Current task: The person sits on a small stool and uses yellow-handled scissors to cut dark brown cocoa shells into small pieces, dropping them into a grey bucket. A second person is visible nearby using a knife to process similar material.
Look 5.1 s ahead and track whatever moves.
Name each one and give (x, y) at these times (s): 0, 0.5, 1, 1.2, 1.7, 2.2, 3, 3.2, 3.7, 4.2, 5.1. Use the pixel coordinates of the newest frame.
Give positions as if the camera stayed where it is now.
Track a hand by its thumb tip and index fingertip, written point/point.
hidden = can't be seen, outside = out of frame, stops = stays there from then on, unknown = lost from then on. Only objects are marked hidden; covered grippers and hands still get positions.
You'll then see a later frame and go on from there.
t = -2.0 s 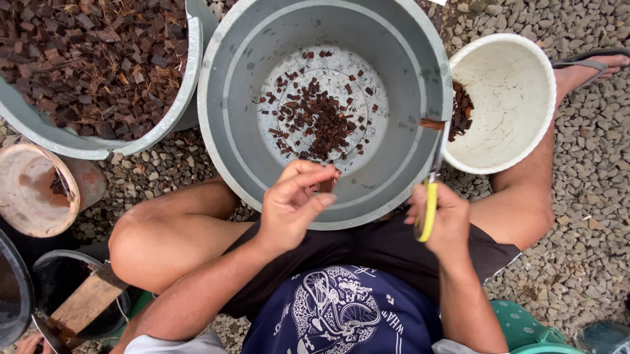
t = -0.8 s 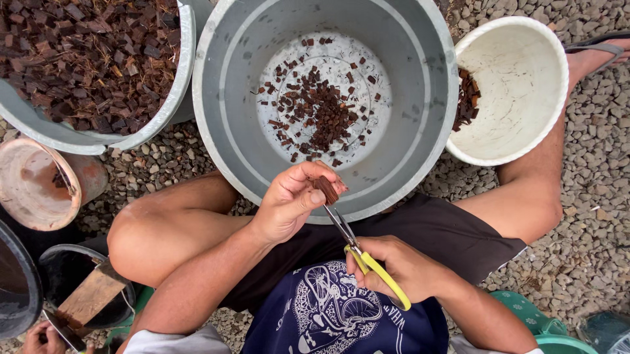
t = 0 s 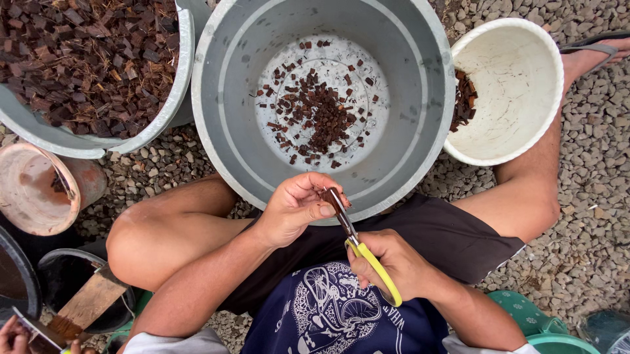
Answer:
yellow-handled scissors: (357, 243) (354, 230) (354, 211) (348, 204) (341, 194) (351, 190) (357, 210) (355, 209) (350, 198) (351, 194) (343, 198)
dark brown shell piece: (333, 200) (328, 169) (333, 163) (340, 174) (327, 172) (315, 173) (338, 181) (337, 182) (334, 184) (334, 174) (334, 174)
left hand: (329, 208)/(336, 191) (317, 170)/(331, 155) (322, 170)/(324, 160) (330, 178)/(331, 173) (326, 170)/(325, 169) (311, 156)/(319, 145) (335, 183)/(335, 173) (335, 183)/(334, 173) (338, 176)/(340, 173) (334, 168)/(336, 168) (337, 168)/(335, 170)
right hand: (350, 261)/(358, 268) (349, 241)/(357, 259) (345, 232)/(347, 228) (338, 219)/(341, 217) (334, 198)/(339, 220) (343, 190)/(347, 218) (345, 228)/(358, 223) (345, 223)/(355, 223) (340, 204)/(344, 216) (338, 194)/(348, 219) (335, 195)/(339, 227)

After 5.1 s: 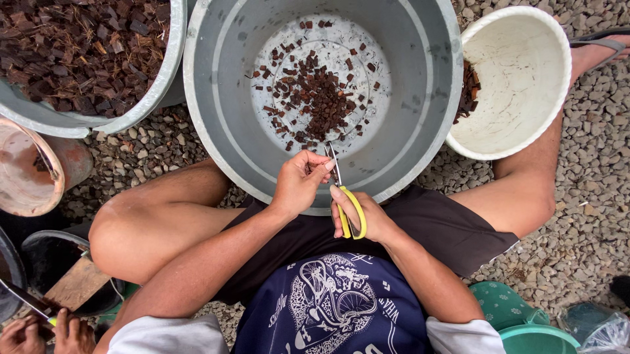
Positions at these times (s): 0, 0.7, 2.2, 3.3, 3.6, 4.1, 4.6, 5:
yellow-handled scissors: (341, 189) (390, 176) (394, 154) (388, 167) (387, 169) (390, 171) (405, 208) (392, 223)
dark brown fibrous shell chunk: hidden hidden hidden (348, 160) (342, 156) (342, 164) (343, 195) (343, 200)
left hand: (335, 157)/(333, 159) (310, 130)/(291, 96) (112, 36)/(93, 21) (346, 174)/(353, 144) (342, 171)/(346, 141) (342, 185)/(342, 142) (348, 221)/(347, 170) (345, 227)/(347, 181)
right hand: (332, 185)/(335, 217) (375, 175)/(372, 194) (382, 134)/(378, 162) (373, 165)/(371, 188) (373, 165)/(371, 189) (376, 168)/(375, 191) (380, 219)/(407, 202) (377, 236)/(412, 223)

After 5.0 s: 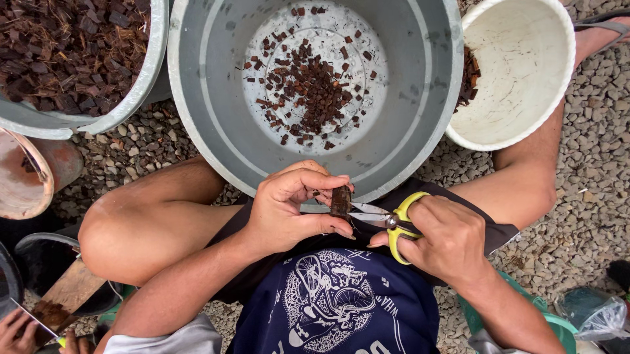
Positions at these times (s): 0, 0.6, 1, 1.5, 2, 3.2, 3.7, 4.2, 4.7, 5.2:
yellow-handled scissors: (391, 221) (391, 219) (416, 195) (502, 129) (407, 205) (388, 197) (378, 204) (376, 202) (369, 197) (361, 193)
dark brown fibrous shell chunk: (341, 201) (340, 184) (340, 179) (334, 167) (344, 181) (342, 168) (336, 170) (335, 163) (331, 158) (330, 142)
left hand: (343, 228)/(344, 181) (343, 207)/(343, 168) (343, 199)/(346, 160) (335, 186)/(336, 148) (338, 202)/(344, 165) (327, 168)/(336, 138) (329, 180)/(339, 156) (331, 172)/(342, 150) (332, 169)/(334, 146) (326, 155)/(330, 137)
right hand: (376, 234)/(412, 221) (374, 233)/(413, 228) (398, 205)/(429, 206) (480, 128)/(510, 149) (396, 210)/(427, 205) (370, 205)/(404, 203) (364, 215)/(398, 209) (357, 212)/(388, 209) (354, 204)/(377, 202) (343, 201)/(370, 213)

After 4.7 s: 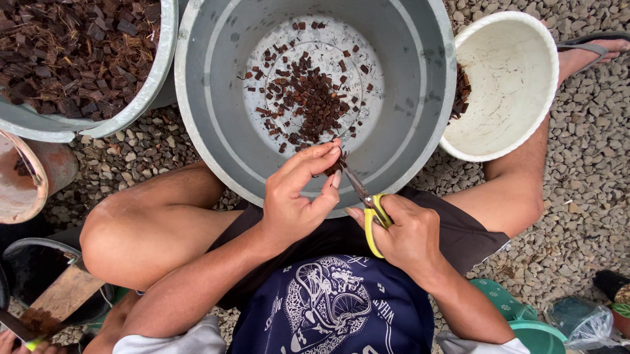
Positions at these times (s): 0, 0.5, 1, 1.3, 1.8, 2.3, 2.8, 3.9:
yellow-handled scissors: (368, 204) (359, 200) (360, 188) (368, 176) (487, 134) (462, 154) (368, 216) (367, 213)
dark brown fibrous shell chunk: (333, 165) (332, 150) (324, 144) (330, 142) (340, 185) (331, 175) (321, 172) (332, 164)
left hand: (333, 176)/(336, 153) (327, 162)/(332, 145) (333, 150)/(334, 129) (337, 157)/(339, 132) (331, 193)/(342, 169) (328, 186)/(337, 160) (323, 184)/(323, 160) (329, 173)/(323, 157)
right hand: (353, 210)/(376, 209) (342, 207)/(368, 220) (343, 191)/(368, 200) (356, 179)/(372, 190) (465, 127)/(484, 150) (439, 158)/(451, 169) (350, 235)/(374, 218) (349, 234)/(374, 219)

